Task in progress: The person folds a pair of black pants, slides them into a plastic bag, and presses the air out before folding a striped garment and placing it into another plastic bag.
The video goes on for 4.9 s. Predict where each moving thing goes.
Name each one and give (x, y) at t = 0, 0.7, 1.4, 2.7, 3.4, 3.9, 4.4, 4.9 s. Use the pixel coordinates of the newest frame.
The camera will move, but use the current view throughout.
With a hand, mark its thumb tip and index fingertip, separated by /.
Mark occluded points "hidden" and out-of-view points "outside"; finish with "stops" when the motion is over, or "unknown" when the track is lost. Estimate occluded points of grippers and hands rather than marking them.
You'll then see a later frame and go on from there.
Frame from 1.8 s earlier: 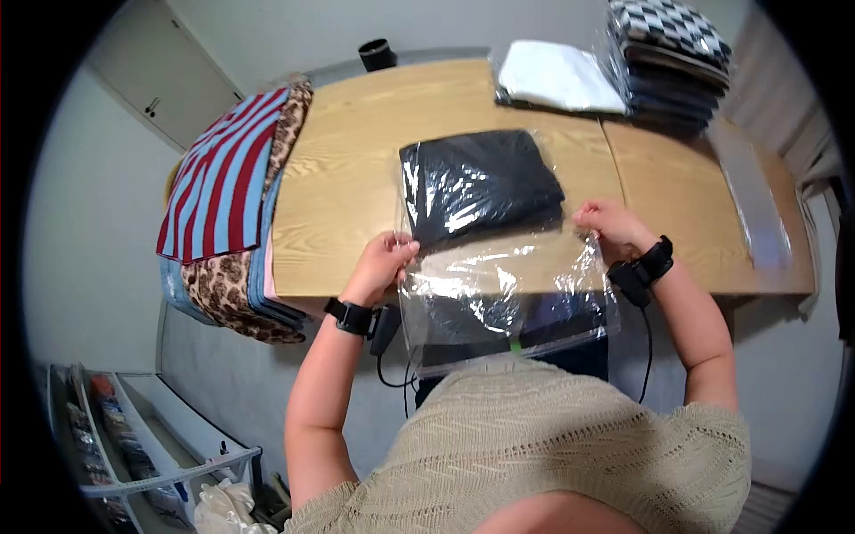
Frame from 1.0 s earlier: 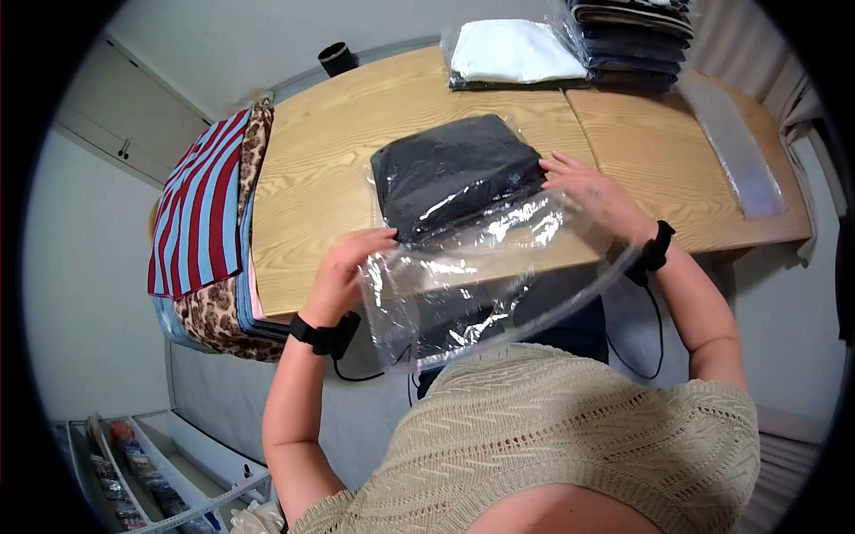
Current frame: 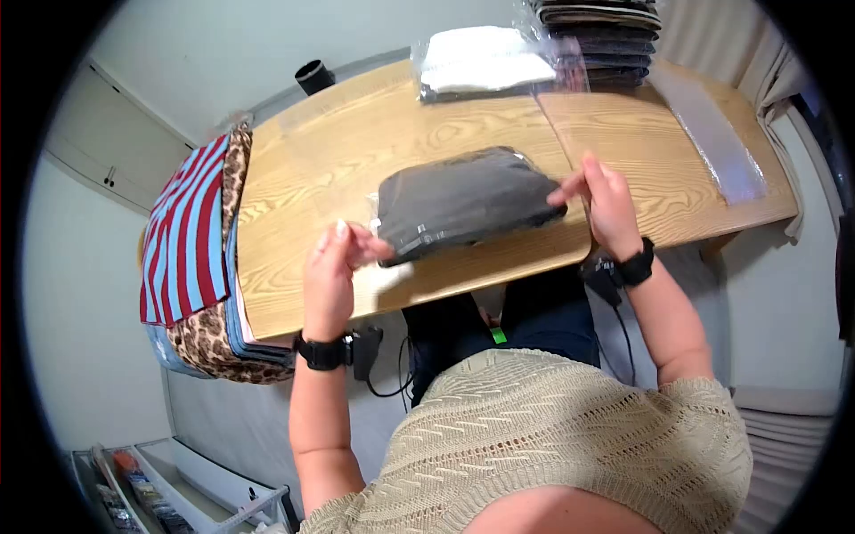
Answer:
black pants in clear plastic bag: (465, 203) (473, 228) (464, 224) (464, 216) (466, 221) (463, 219) (467, 225) (474, 220)
left hand: (341, 222)/(365, 236) (374, 262)/(390, 275) (374, 267)/(395, 278) (459, 266)/(461, 223) (463, 271)/(458, 228) (463, 272)/(459, 231) (442, 310)/(429, 263) (405, 288)/(414, 244)
right hand: (588, 153)/(564, 185) (574, 217)/(567, 232) (482, 253)/(471, 231) (479, 241)/(473, 209) (499, 246)/(499, 210) (497, 250)/(495, 213) (534, 250)/(537, 214) (557, 230)/(549, 190)

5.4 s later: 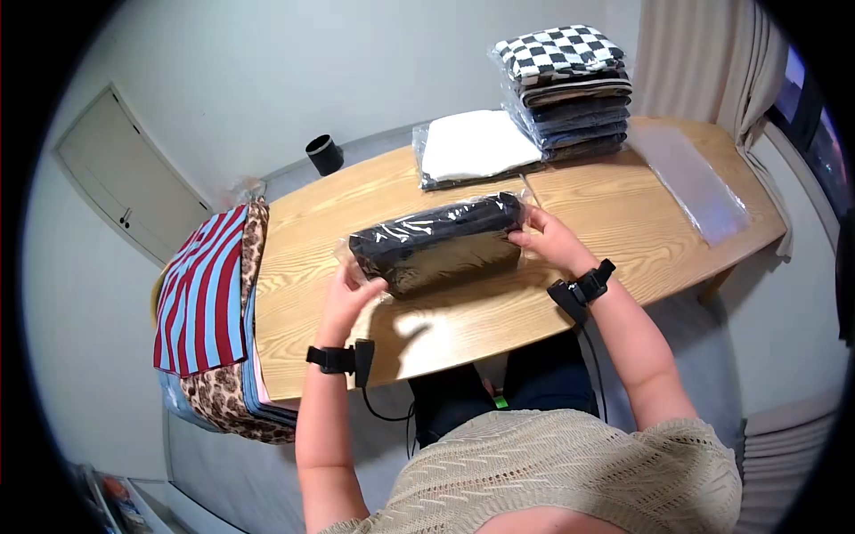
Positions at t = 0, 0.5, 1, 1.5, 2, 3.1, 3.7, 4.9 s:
black pants in clear plastic bag: (438, 246) (451, 262) (462, 297) (462, 296) (460, 296) (465, 289) (471, 275) (449, 242)
left hand: (382, 276)/(369, 251) (390, 293)/(389, 288) (409, 318)/(386, 297) (466, 304)/(453, 272) (465, 303)/(454, 271) (413, 320)/(413, 314) (413, 305)/(412, 304) (398, 341)/(395, 354)
right hand: (507, 238)/(507, 207) (517, 271)/(511, 248) (525, 297)/(532, 272) (478, 305)/(467, 275) (478, 304)/(467, 275) (486, 334)/(475, 309) (509, 294)/(485, 298) (477, 221)/(467, 224)

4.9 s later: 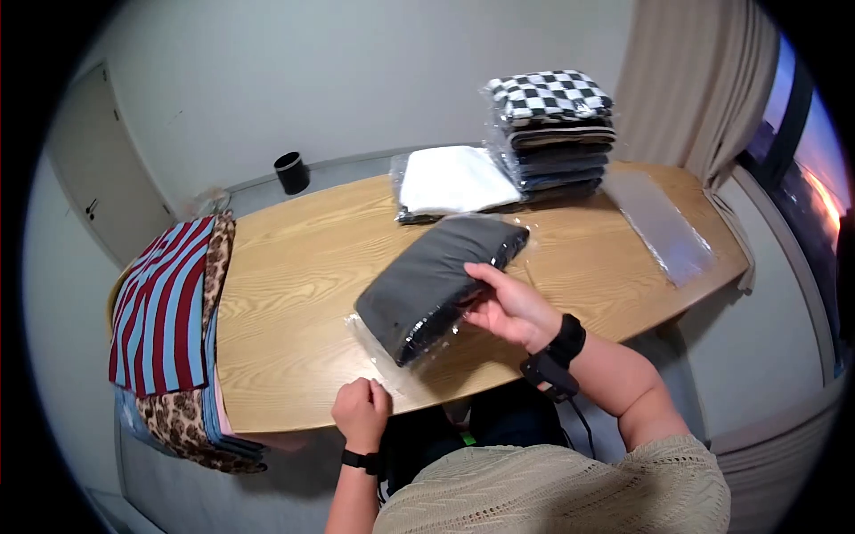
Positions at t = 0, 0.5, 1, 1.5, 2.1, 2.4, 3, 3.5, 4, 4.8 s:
black pants in clear plastic bag: (438, 283) (331, 198) (346, 201) stops
red and blue striped garment: (160, 307) (160, 307) (160, 307) (160, 307) (158, 312) (148, 298) (359, 359) (375, 390) (359, 400) (425, 354)
left hand: (373, 379)/(370, 393) (376, 381)/(372, 394) (374, 380)/(371, 393) (235, 372)/(225, 361) (183, 364)/(183, 370) (162, 314)/(163, 322) (502, 382)/(516, 354) (305, 399)/(263, 380) (288, 415)/(241, 412) (278, 321)/(278, 294)
right hand: (467, 264)/(456, 265) (339, 189)/(335, 193) (348, 219)/(350, 226) (490, 350)/(486, 347) (485, 366)/(483, 363) (485, 363)/(483, 362) (503, 382)/(508, 325) (477, 382)/(478, 342) (381, 342)/(374, 348) (571, 260)/(542, 257)

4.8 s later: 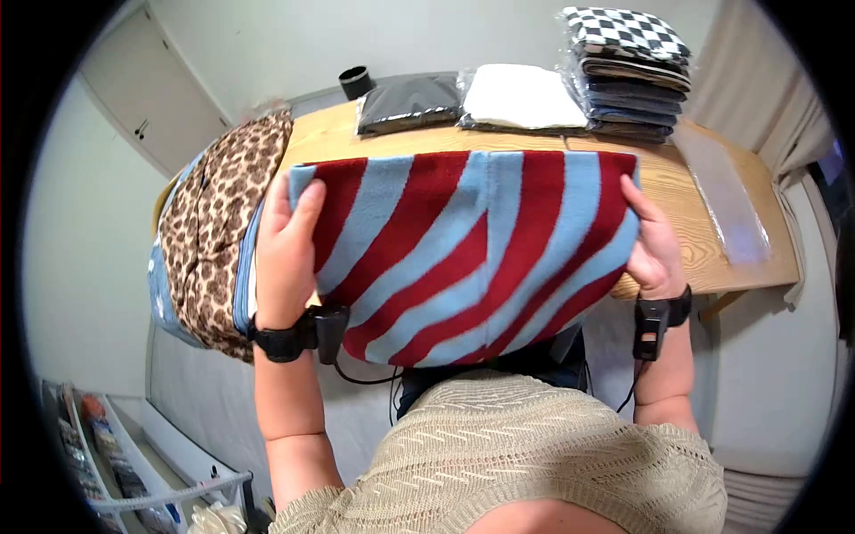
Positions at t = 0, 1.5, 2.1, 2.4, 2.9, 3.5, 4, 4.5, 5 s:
red and blue striped garment: (465, 254) (497, 265) (530, 198) (491, 140) (490, 126) (448, 145) (475, 233) (469, 239) (463, 241)
left hand: (314, 179)/(320, 156) (490, 240)/(497, 190) (521, 67)/(518, 40) outside unknown
right hand: (628, 176)/(599, 167) (520, 228)/(504, 205) (609, 188)/(615, 122) (603, 258)/(634, 170) (597, 238)/(621, 217) (609, 260)/(609, 249) (583, 168)/(582, 170) (570, 178)/(574, 168) (549, 177)/(555, 169)

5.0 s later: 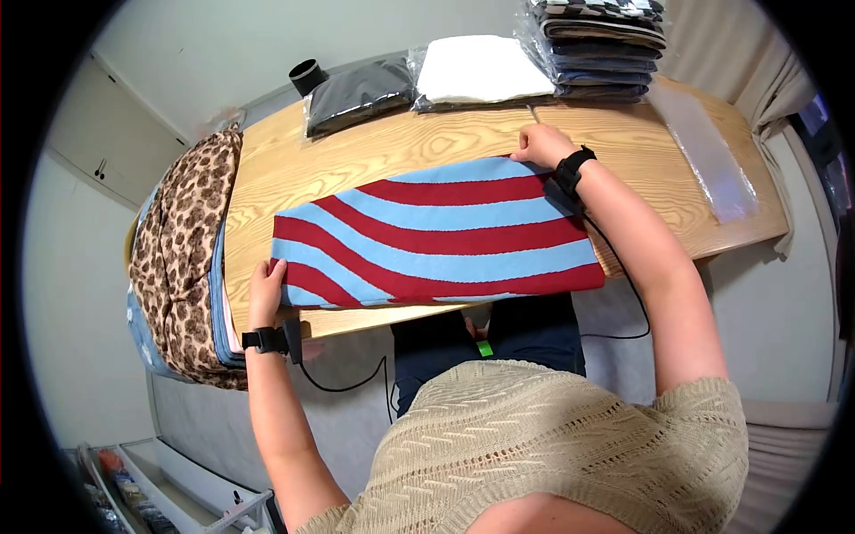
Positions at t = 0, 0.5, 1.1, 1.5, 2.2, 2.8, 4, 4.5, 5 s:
red and blue striped garment: (434, 238) (432, 234) (476, 228) (460, 230) (441, 237) (435, 242) (460, 244) (516, 241) (519, 234)
left hand: (282, 256)/(282, 260) (273, 258)/(278, 254) (475, 257)/(465, 227) (378, 310)/(339, 277) (371, 267)/(343, 256) (348, 288)/(336, 273) (358, 263)/(362, 250) (514, 263)/(521, 220) (536, 305)/(534, 250)
right hand: (519, 153)/(524, 143) (415, 303)/(405, 263) (485, 208)/(472, 216) (434, 211)/(425, 209) (390, 174)/(391, 178) (397, 215)/(391, 212) (445, 274)/(446, 236) (448, 320)/(462, 274) (532, 321)/(518, 294)

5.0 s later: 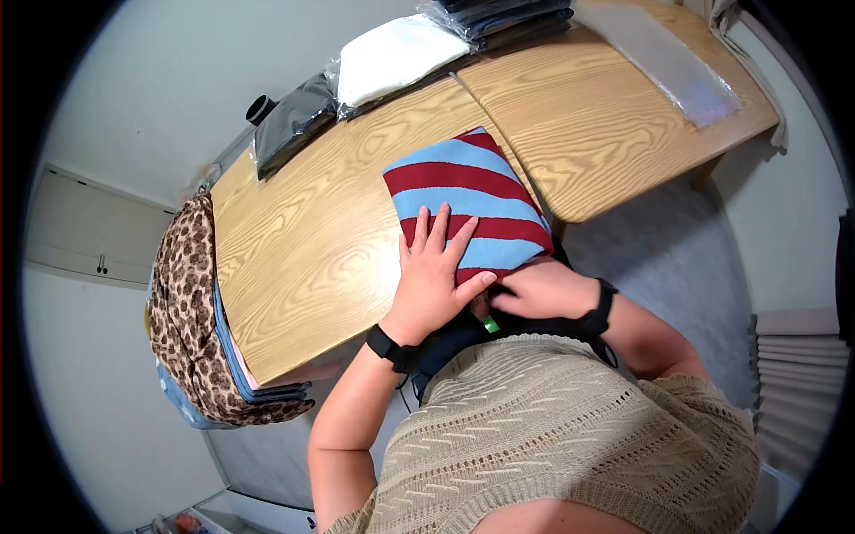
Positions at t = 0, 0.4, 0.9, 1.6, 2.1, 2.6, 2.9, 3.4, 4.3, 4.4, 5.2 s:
red and blue striped garment: (465, 207) (455, 203) (395, 204) (411, 192) (415, 187) (415, 191) (415, 191) (415, 191) (413, 197) (410, 196) (460, 157)
clear plastic bag: hidden hidden hidden (656, 47) (658, 47) (658, 55) (654, 46) (397, 175) (298, 282) (303, 283) (303, 261)
left hand: (493, 277)/(475, 220) (491, 266)/(471, 215) (428, 267)/(398, 216) (417, 268)/(412, 232) (419, 266)/(414, 230) (421, 266)/(414, 231) (423, 266)/(413, 231) (307, 291)/(303, 242) (277, 348)/(266, 336) (276, 346)/(268, 335) (271, 317)/(250, 310)
right hand: (496, 294)/(474, 269) (508, 220)/(506, 175) (429, 179)/(420, 150) (630, 63)/(630, 58) (669, 79)/(672, 83) (687, 69)/(686, 70) (655, 31)/(650, 28) (384, 277)/(392, 275) (422, 168)/(436, 162) (417, 171)/(430, 164) (500, 131)/(484, 133)

